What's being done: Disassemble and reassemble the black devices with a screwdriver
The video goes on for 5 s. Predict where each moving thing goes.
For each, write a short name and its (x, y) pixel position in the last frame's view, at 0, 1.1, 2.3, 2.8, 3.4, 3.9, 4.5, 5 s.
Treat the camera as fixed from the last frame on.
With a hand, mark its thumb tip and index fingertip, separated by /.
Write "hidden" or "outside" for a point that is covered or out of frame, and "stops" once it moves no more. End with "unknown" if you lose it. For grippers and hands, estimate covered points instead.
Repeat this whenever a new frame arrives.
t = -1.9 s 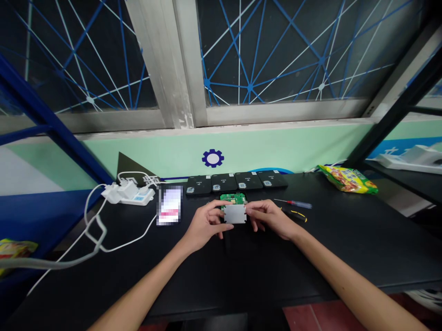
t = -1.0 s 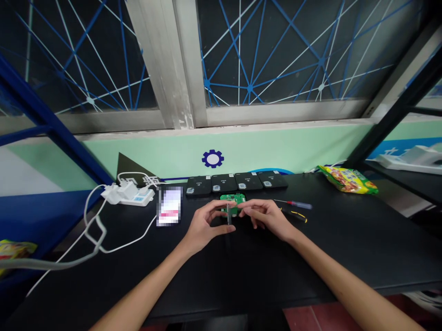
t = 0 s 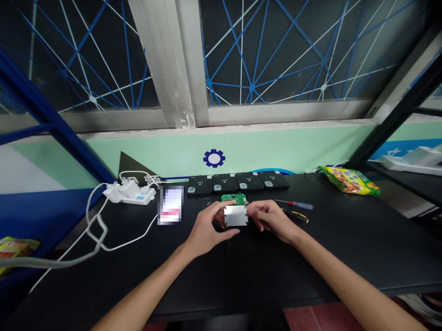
notched silver metal plate: (235, 216) (243, 214) (254, 211) (243, 233) (242, 235) stops
left hand: (239, 232)/(236, 203) (241, 233)/(238, 207) (238, 257)/(234, 229) (238, 258)/(231, 228) (237, 256)/(230, 229) (237, 256)/(230, 229) (225, 214)/(219, 216) (208, 210)/(207, 207)
right hand: (247, 213)/(245, 217) (245, 221)/(244, 208) (252, 211)/(246, 206) (237, 247)/(234, 226) (235, 249)/(234, 229) (236, 249)/(234, 228) (246, 215)/(242, 213) (270, 201)/(269, 200)

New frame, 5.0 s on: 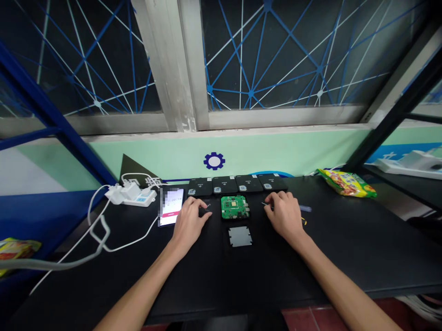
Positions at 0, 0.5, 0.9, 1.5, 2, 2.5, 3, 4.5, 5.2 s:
black and yellow screwdriver: (303, 221) (303, 221) (303, 220) (263, 203) (265, 206) (262, 205) (250, 214) (252, 215) (251, 198)
left hand: (209, 212)/(207, 209) (209, 209)/(212, 212) (213, 208)/(215, 211) (206, 196)/(207, 194) (213, 198)/(213, 199) (218, 204)/(219, 202) (225, 209)/(228, 209) (224, 213)/(226, 211) (226, 213)/(230, 210)
right hand: (269, 203)/(268, 203) (270, 206)/(268, 206) (270, 206)/(269, 206) (263, 202)/(262, 205) (268, 194)/(266, 197) (261, 201)/(258, 208) (250, 214)/(251, 217) (250, 215)/(245, 215) (251, 193)/(249, 192)

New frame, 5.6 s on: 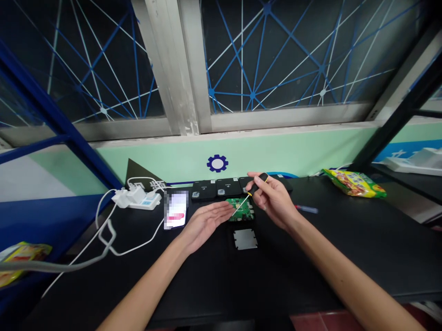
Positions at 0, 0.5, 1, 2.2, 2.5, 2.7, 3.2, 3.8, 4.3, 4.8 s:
black and yellow screwdriver: (251, 191) (263, 195) (261, 199) (259, 203) (259, 203) (258, 204) (259, 208) stops
tiny screw: (233, 215) (247, 222) (254, 229) stops
left hand: (223, 213)/(230, 204) (223, 205)/(230, 210) (238, 224)/(236, 227) (245, 249)/(237, 230) stops
right hand: (256, 177)/(249, 176) (271, 177)/(259, 179) (256, 193)/(250, 197) (254, 196)/(249, 200) (253, 196)/(249, 200) (252, 198)/(248, 202) (257, 196)/(259, 205) (260, 198)/(257, 206) (261, 199)/(260, 205) (259, 201)/(264, 200)

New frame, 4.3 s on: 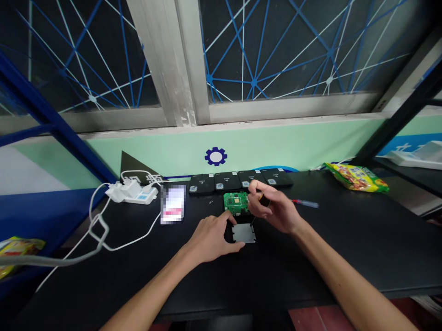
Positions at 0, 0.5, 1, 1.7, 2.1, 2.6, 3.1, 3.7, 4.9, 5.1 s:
left hand: (243, 244)/(234, 225) (244, 245)/(234, 226) (244, 245)/(234, 226) (244, 245)/(234, 226) (244, 245)/(234, 227) (244, 244)/(235, 227) (229, 214)/(230, 219) (222, 211)/(229, 215) (234, 213)/(231, 218) (234, 211)/(234, 212)
right hand: (260, 193)/(258, 200) (258, 196)/(263, 194) (266, 183)/(259, 200) (260, 186)/(255, 190) (258, 193)/(256, 196) (264, 182)/(261, 203) (258, 191)/(258, 205) (258, 196)/(257, 208) (266, 183)/(271, 195) (266, 177)/(269, 193)

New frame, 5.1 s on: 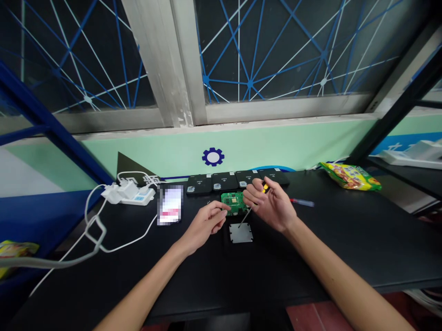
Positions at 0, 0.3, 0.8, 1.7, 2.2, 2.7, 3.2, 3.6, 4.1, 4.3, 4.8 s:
black and yellow screwdriver: (260, 194) (260, 200) (252, 189) (252, 191) (251, 191) (252, 194) (252, 197) (255, 197) (263, 200) (261, 202) (257, 206)
tiny screw: hidden hidden (222, 203) (222, 205) (223, 206) (229, 215) (232, 223) (238, 230) (251, 239) stops
left hand: (231, 211)/(231, 212) (229, 210)/(231, 215) (223, 203)/(223, 203) (223, 205)/(218, 201) (224, 207)/(220, 203) (230, 215)/(225, 210) (236, 224)/(229, 216) (241, 230)/(234, 224) (227, 204)/(229, 219) (231, 209)/(230, 222) (233, 212)/(229, 223)
right hand: (262, 177)/(265, 193) (265, 172)/(257, 195) (265, 175)/(254, 187) (261, 178)/(251, 190) (260, 178)/(251, 190) (257, 180)/(249, 188) (254, 185)/(253, 195) (256, 185)/(255, 198) (262, 187)/(271, 201) (260, 195)/(268, 206) (254, 202)/(261, 214)

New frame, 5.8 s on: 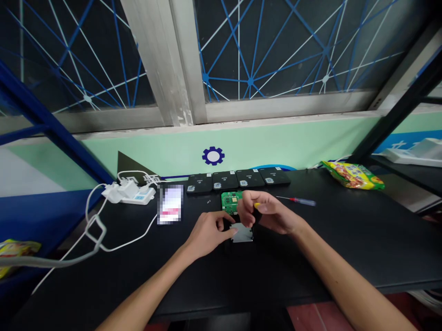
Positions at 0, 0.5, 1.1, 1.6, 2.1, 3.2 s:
left hand: (237, 229)/(235, 226) (237, 228)/(234, 224) (220, 217)/(224, 211) (222, 205)/(229, 203) (225, 204)/(227, 204) (236, 218)/(237, 218)
right hand: (257, 209)/(255, 212) (257, 198)/(256, 220) (260, 193)/(261, 212) (257, 207)/(254, 210) (260, 193)/(261, 215) (260, 210)/(254, 215)

